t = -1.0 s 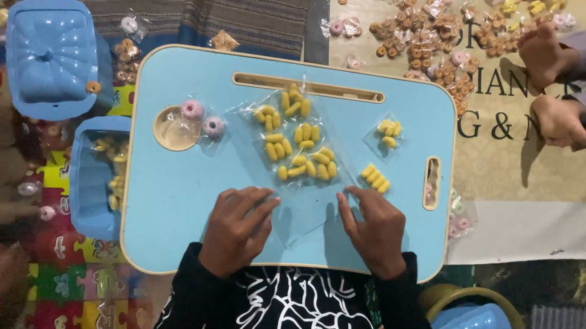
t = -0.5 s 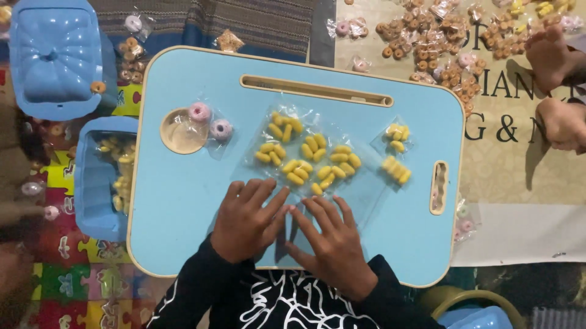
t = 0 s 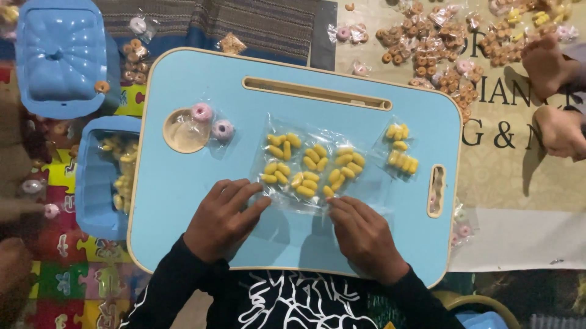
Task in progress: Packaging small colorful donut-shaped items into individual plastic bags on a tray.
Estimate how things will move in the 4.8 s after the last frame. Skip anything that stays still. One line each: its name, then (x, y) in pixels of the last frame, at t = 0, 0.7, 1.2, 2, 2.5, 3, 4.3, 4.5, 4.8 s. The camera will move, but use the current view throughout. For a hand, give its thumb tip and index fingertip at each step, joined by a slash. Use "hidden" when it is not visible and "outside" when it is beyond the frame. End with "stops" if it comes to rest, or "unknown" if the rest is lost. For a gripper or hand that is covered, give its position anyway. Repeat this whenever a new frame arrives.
clear plastic bag of yellow snack packets: (319, 169) (313, 173) (309, 172) (309, 178) (309, 186) (320, 194) (455, 219) (463, 213) hidden
left hand: (256, 206)/(265, 194) (253, 206)/(257, 200) (254, 197)/(251, 191) (309, 204)/(308, 146) (306, 205)/(295, 169) (314, 233)/(287, 195) (251, 200)/(241, 177) (250, 202)/(240, 179) (122, 195)/(106, 180)
right hand: (334, 221)/(330, 212) (344, 215)/(339, 204) (366, 199)/(363, 185) (363, 199)/(367, 175) (354, 232)/(356, 209) (325, 236)/(326, 203) (469, 217)/(488, 213) (502, 208)/(528, 200) (424, 191)/(470, 170)

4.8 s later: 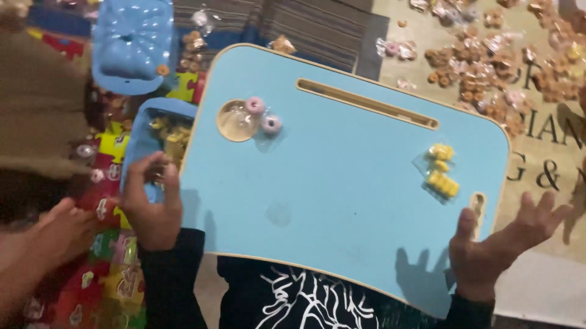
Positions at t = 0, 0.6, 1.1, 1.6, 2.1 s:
empty clear plastic bag: hidden hidden (152, 240) (111, 245) (343, 161)
left hand: (176, 171)/(164, 155) (138, 181)/(121, 170) (161, 244)/(155, 247) (82, 257)/(77, 252) (304, 167)/(310, 156)
right hand: (466, 207)/(522, 190) (389, 192)/(405, 162) (394, 192)/(414, 162) (402, 194)/(426, 164) (337, 235)/(368, 168)

